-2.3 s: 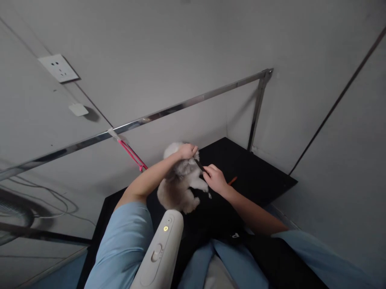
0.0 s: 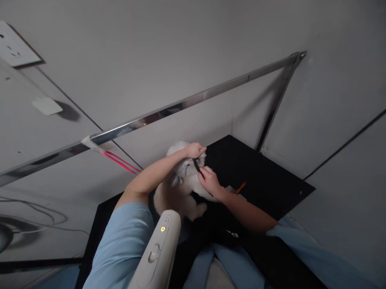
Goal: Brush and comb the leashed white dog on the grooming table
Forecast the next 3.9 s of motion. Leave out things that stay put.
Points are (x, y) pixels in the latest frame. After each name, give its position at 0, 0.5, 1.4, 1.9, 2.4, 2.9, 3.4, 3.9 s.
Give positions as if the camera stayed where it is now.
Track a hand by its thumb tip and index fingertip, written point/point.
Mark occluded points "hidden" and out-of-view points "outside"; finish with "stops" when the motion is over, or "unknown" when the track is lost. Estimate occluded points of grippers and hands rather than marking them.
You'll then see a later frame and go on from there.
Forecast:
dark grooming comb: (197, 167) (199, 163) (194, 168) (193, 166) (188, 174) (196, 162) stops
small white dog: (181, 182) (181, 174) (182, 173) stops
left hand: (207, 148)/(201, 156) (212, 143)/(203, 152) (211, 143)/(202, 151) (211, 143)/(201, 149) stops
right hand: (200, 173)/(196, 170) (201, 169)/(197, 165) (198, 174)/(196, 176) (196, 174)/(193, 175) (195, 174)/(191, 172) (198, 169)/(193, 166) (196, 169)/(192, 167) (195, 167)/(192, 167)

